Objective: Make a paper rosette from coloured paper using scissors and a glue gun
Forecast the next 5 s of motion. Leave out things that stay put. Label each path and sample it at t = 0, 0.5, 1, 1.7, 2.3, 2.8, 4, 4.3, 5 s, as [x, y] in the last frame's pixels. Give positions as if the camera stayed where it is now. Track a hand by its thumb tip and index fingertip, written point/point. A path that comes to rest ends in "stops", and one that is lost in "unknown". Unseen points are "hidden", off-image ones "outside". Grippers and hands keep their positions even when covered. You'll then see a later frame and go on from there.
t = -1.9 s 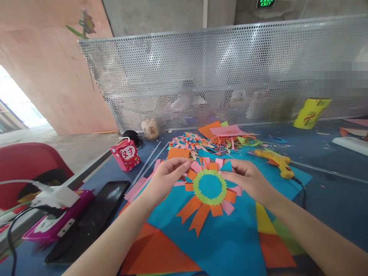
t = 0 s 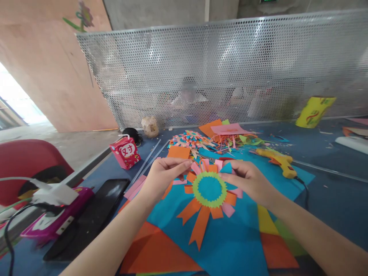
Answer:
paper rosette with orange tails: [210, 189] [210, 189] [209, 190] [209, 190] [213, 171] [228, 152] [213, 150] [216, 147] [212, 153]
left hand: [193, 163]/[194, 164] [193, 164]/[195, 167] [195, 167]/[195, 167] [192, 162]/[191, 162] [155, 142]/[155, 142] [106, 122]/[98, 129] [212, 172]/[206, 176] [206, 166]/[203, 168] [213, 175]/[210, 177]
right hand: [218, 173]/[233, 182] [218, 173]/[234, 182] [218, 173]/[234, 182] [217, 174]/[233, 184] [224, 160]/[237, 172] [239, 147]/[255, 156] [224, 153]/[225, 156] [228, 150]/[229, 154] [223, 154]/[229, 161]

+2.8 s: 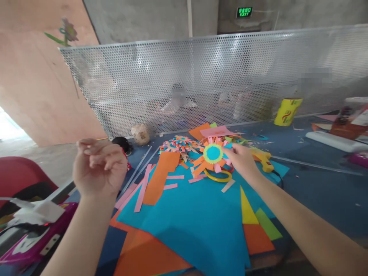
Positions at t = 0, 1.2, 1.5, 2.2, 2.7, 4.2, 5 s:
paper rosette with orange tails: [213, 154] [198, 153] [201, 150] [197, 156] [199, 155] [201, 152] [199, 155]
left hand: [92, 136]/[84, 143] [197, 174]/[194, 178] [192, 169]/[190, 171] [199, 176]/[197, 179] [196, 176]/[194, 179] [196, 174]/[195, 174] [195, 172]/[193, 176]
right hand: [221, 148]/[235, 156] [208, 156]/[210, 158] [211, 152]/[213, 156] [207, 157]/[213, 162] stops

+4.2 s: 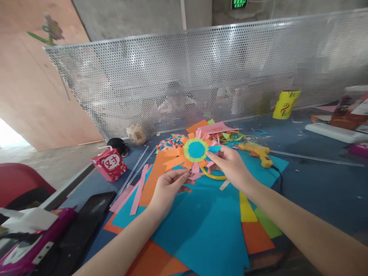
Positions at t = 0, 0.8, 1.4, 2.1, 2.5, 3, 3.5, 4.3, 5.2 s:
paper rosette with orange tails: [196, 150] [194, 153] [194, 152] [194, 151] [194, 152] [195, 150] [193, 153] [193, 154] [191, 155]
left hand: [192, 174]/[191, 173] [191, 172]/[189, 175] [191, 174]/[189, 176] [189, 172]/[186, 175] [188, 173]/[187, 176] [188, 173]/[189, 176] [189, 173]/[188, 177] [192, 176]/[188, 181] [192, 178]/[192, 181]
right hand: [205, 152]/[210, 156] [204, 154]/[211, 158] [204, 154]/[208, 158] [204, 155]/[206, 156] [203, 155]/[207, 157] [205, 151]/[210, 156] [203, 155]/[207, 158] [204, 158]/[207, 158] [201, 158]/[206, 160]

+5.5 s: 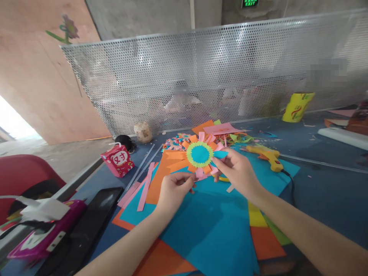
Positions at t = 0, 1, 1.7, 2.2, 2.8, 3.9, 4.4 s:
paper rosette with orange tails: [200, 155] [200, 161] [199, 184] [199, 186] [212, 162] [209, 193] [209, 193]
left hand: [196, 177]/[197, 180] [153, 141]/[151, 155] [187, 159]/[189, 163] [187, 166]/[185, 161] [168, 156]/[166, 153] [194, 178]/[189, 163] [197, 179]/[193, 168]
right hand: [211, 158]/[215, 159] [212, 157]/[219, 163] [207, 171]/[213, 174] [206, 174]/[214, 177] [221, 153]/[223, 155] [205, 174]/[200, 171] [203, 180]/[196, 183]

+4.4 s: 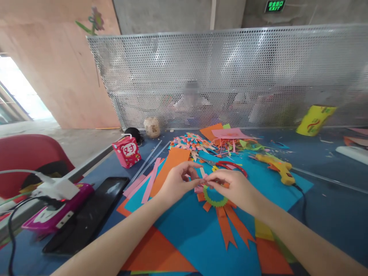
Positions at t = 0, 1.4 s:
right hand: [210, 182]/[203, 183] [212, 185]/[211, 192]

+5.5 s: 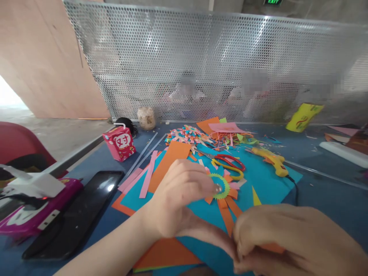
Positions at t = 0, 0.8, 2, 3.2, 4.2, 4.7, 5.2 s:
yellow glue gun: [271, 159] [271, 159] [271, 159] [271, 155] [254, 143] [244, 136] [229, 151]
short pink paper strip: hidden [185, 167] hidden hidden hidden [185, 160] [188, 162]
left hand: [233, 244]/[230, 198] [234, 254]/[196, 157] [223, 197]/[211, 154] [187, 169]/[190, 157] [189, 170]/[189, 154] [185, 158]/[187, 149] [188, 151]/[179, 144]
right hand: [234, 256]/[245, 265] [228, 256]/[243, 256] [245, 238]/[235, 240] [265, 158]/[277, 166] unknown

